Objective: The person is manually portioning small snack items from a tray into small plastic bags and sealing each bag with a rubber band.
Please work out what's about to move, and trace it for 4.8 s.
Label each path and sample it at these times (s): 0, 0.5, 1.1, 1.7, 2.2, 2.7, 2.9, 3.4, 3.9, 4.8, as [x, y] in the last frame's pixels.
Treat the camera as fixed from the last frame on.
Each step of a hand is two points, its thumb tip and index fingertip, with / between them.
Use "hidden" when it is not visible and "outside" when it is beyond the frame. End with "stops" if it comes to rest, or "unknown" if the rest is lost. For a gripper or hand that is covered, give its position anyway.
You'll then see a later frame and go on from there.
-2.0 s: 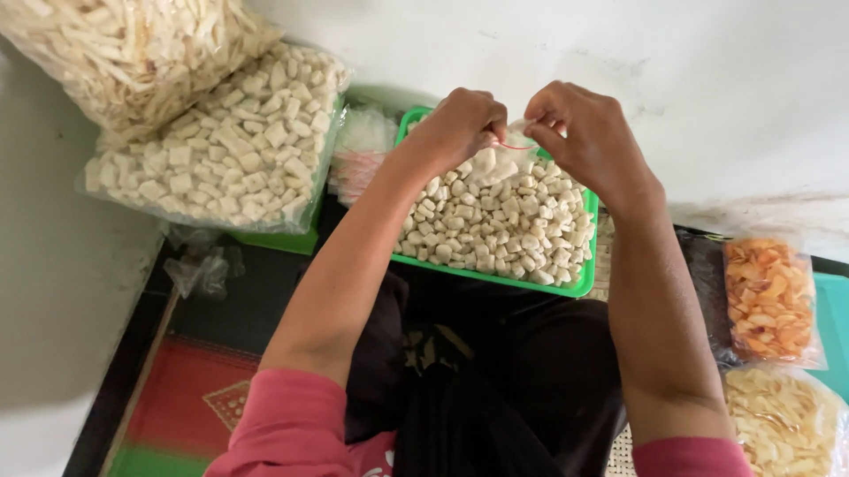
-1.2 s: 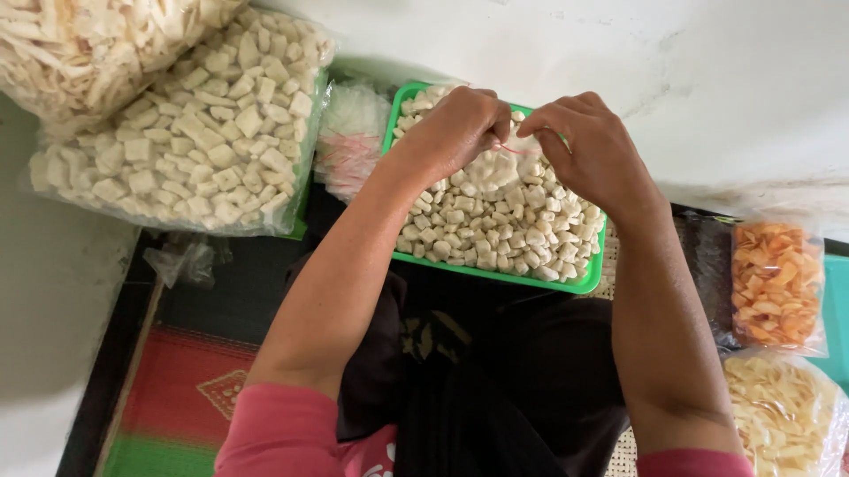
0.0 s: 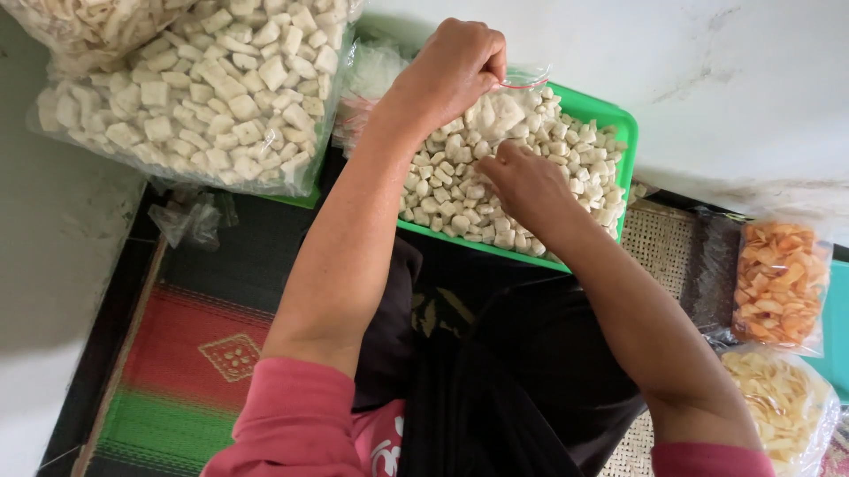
small clear zip bag with white snacks: [505, 106] [505, 108] [520, 132] [517, 137] [515, 138] [516, 138] [517, 138] [516, 132] [508, 102] [502, 104]
white snack piece: hidden [489, 170] [571, 95] hidden hidden hidden hidden hidden hidden hidden
left hand: [488, 85]/[492, 83] [488, 84]/[494, 85] [511, 111]/[519, 113] [515, 120]/[524, 119] [518, 120]/[521, 121] [516, 120]/[522, 120] [520, 120]/[523, 120] [514, 112]/[521, 113] [500, 85]/[498, 82] [490, 87]/[491, 81]
right hand: [486, 181]/[483, 166] [505, 181]/[492, 166] [573, 104]/[582, 89] [574, 116]/[547, 110] [554, 135]/[550, 108] [551, 139]/[547, 120] [555, 140]/[549, 125] [558, 127]/[549, 117] [568, 103]/[574, 99] [510, 154]/[507, 148]

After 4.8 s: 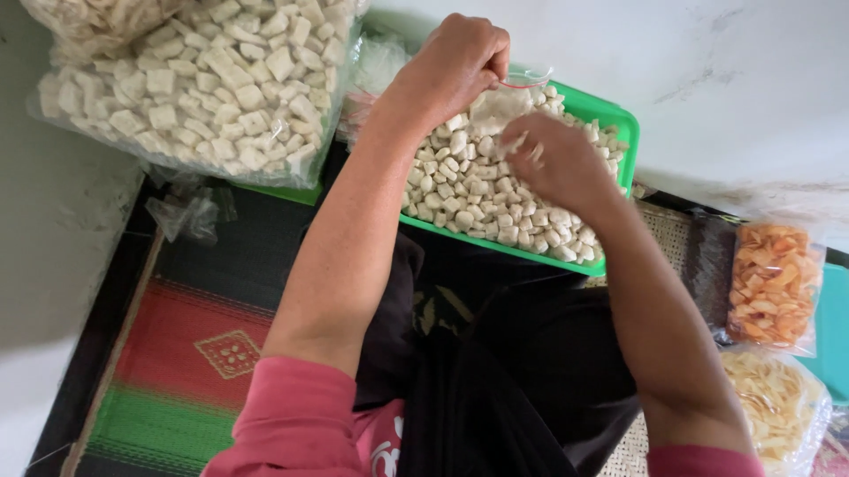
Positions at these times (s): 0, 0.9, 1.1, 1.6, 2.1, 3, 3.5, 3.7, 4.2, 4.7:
small clear zip bag with white snacks: [505, 102] [514, 132] [514, 134] [508, 92] [508, 94] [509, 98] [516, 97] [516, 110] [523, 127] [514, 132]
white snack piece: [509, 147] [545, 115] hidden hidden hidden hidden hidden hidden hidden hidden
white snack piece: hidden hidden hidden hidden hidden hidden [529, 128] [561, 98] hidden hidden
left hand: [493, 85]/[495, 79] [512, 110]/[517, 112] [511, 113]/[515, 112] [493, 68]/[492, 69] [494, 72]/[494, 71] [496, 76]/[496, 72] [499, 77]/[498, 77] [503, 89]/[506, 90] [522, 103]/[518, 103] [520, 107]/[516, 105]
right hand: [512, 153]/[509, 147] [546, 137]/[542, 111] [541, 134]/[535, 115] [560, 100]/[555, 98] [519, 153]/[525, 146] [511, 150]/[520, 147] [542, 130]/[537, 129] [573, 98]/[567, 99] [554, 98]/[556, 94] [541, 112]/[538, 101]

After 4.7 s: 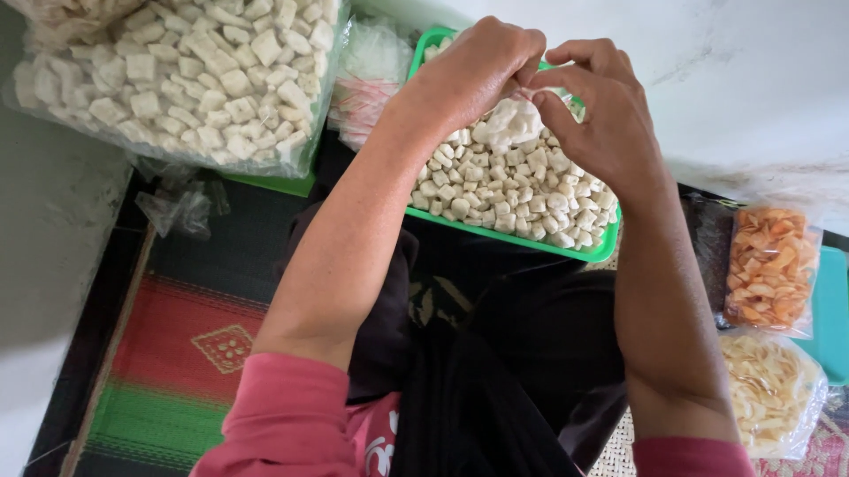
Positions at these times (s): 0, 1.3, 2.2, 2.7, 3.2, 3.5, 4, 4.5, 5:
small clear zip bag with white snacks: [511, 119] [499, 78] [517, 109] [515, 118] [513, 116] [517, 104] [511, 85] stops
left hand: [517, 94]/[513, 91] [491, 54]/[481, 56] [509, 87]/[511, 89] [512, 96]/[515, 97] [515, 96]/[519, 92] [507, 80]/[504, 81] [503, 60]/[491, 62] stops
right hand: [539, 99]/[535, 87] [475, 152]/[472, 145] [565, 90]/[570, 78] [552, 96]/[551, 84] [570, 112]/[528, 95] [592, 88]/[571, 66] [558, 121]/[553, 125] [529, 157]/[509, 152] [506, 161]/[514, 157]

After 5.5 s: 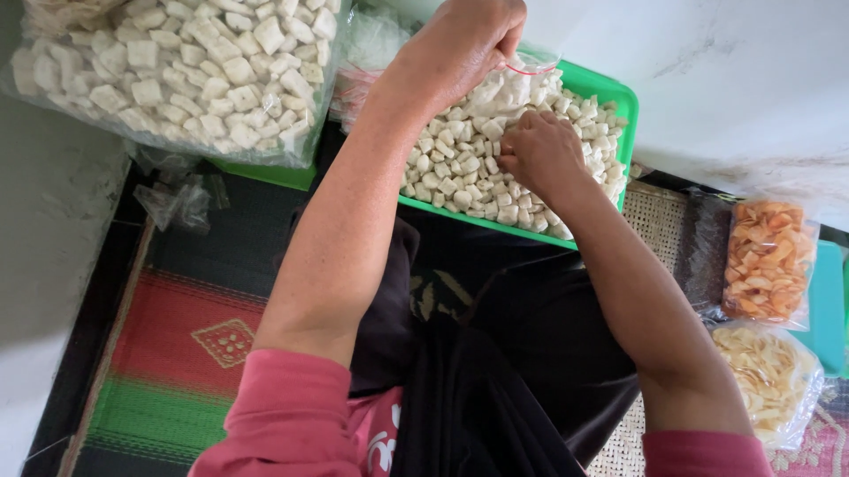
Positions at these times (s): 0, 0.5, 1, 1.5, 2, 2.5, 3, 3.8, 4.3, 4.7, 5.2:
small clear zip bag with white snacks: [511, 85] [511, 86] [514, 91] [517, 105] [515, 113] [514, 116] [516, 115] [527, 120] [527, 120] [541, 127] [676, 133]
white snack piece: hidden hidden [588, 74] [564, 69] hidden hidden hidden hidden hidden hidden hidden
left hand: [504, 60]/[494, 60] [505, 59]/[493, 61] [506, 63]/[495, 64] [505, 83]/[513, 82] [514, 89]/[516, 88] [511, 90]/[513, 92] [515, 92]/[514, 91] [539, 98]/[540, 73] [535, 97]/[530, 95] [546, 102]/[545, 100] [584, 96]/[576, 94]
right hand: [504, 162]/[509, 155] [505, 159]/[511, 159] [594, 84]/[598, 71] [572, 80]/[574, 62] [553, 91]/[551, 85] [574, 102]/[547, 94] [561, 115]/[557, 103] [556, 104]/[558, 99] [558, 98]/[570, 60] [572, 108]/[573, 99] [724, 121]/[728, 115]

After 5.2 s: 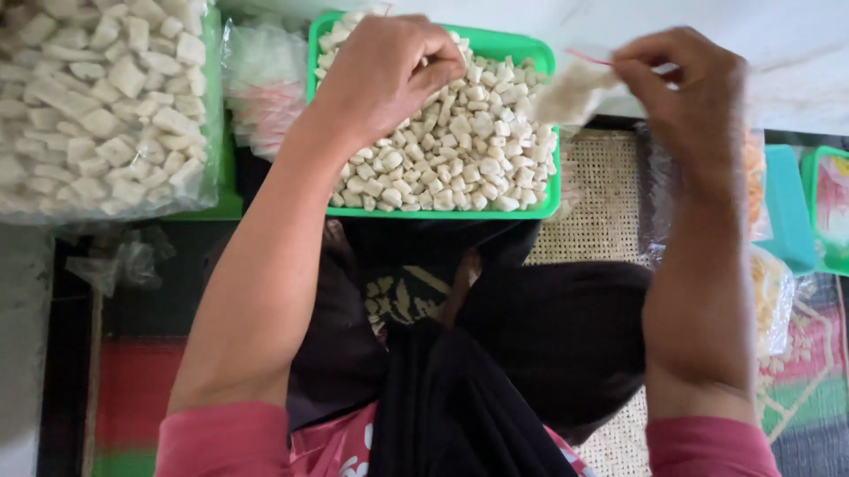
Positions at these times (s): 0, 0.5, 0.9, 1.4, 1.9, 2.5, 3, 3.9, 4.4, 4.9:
small clear zip bag with white snacks: [574, 90] [619, 121] [588, 125] [577, 138] stops
left hand: [459, 75]/[451, 75] [439, 73]/[441, 60] [433, 81]/[432, 63] [404, 51]/[408, 13] outside outside outside outside outside outside
right hand: [619, 68]/[621, 61] [649, 121]/[649, 117] [620, 130]/[619, 131] [591, 143]/[593, 143] [602, 137]/[597, 120] [584, 77]/[586, 79] [276, 100]/[268, 88] [274, 115]/[288, 106] [290, 110]/[308, 112] [269, 45]/[261, 45]

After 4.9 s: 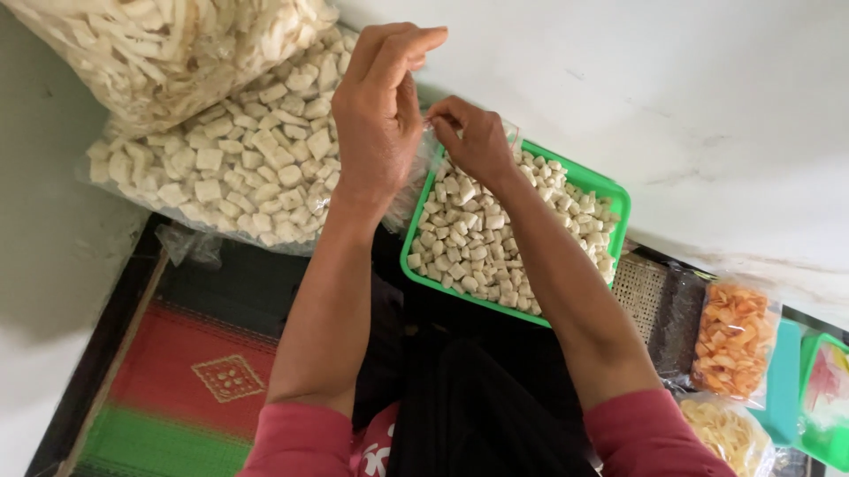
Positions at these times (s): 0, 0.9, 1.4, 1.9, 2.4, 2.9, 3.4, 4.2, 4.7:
small empty clear zip bag: [427, 130] [464, 105] [526, 216] [541, 236] [531, 253] [535, 250] [530, 245] [523, 255] [522, 241]
left hand: [410, 70]/[444, 34] [460, 119]/[433, 36] [527, 227]/[517, 218] [545, 256]/[512, 240] [539, 274]/[511, 258] [510, 265]/[504, 260] [533, 254]/[552, 230] [506, 245]/[506, 241] [511, 221]/[505, 224]
right hand: [438, 125]/[431, 122] [493, 112]/[488, 110] [558, 216]/[552, 206] [567, 236]/[562, 221] [546, 274]/[552, 268] [560, 257]/[564, 250] [542, 253]/[538, 247] [535, 245]/[529, 242] [539, 230]/[535, 225]

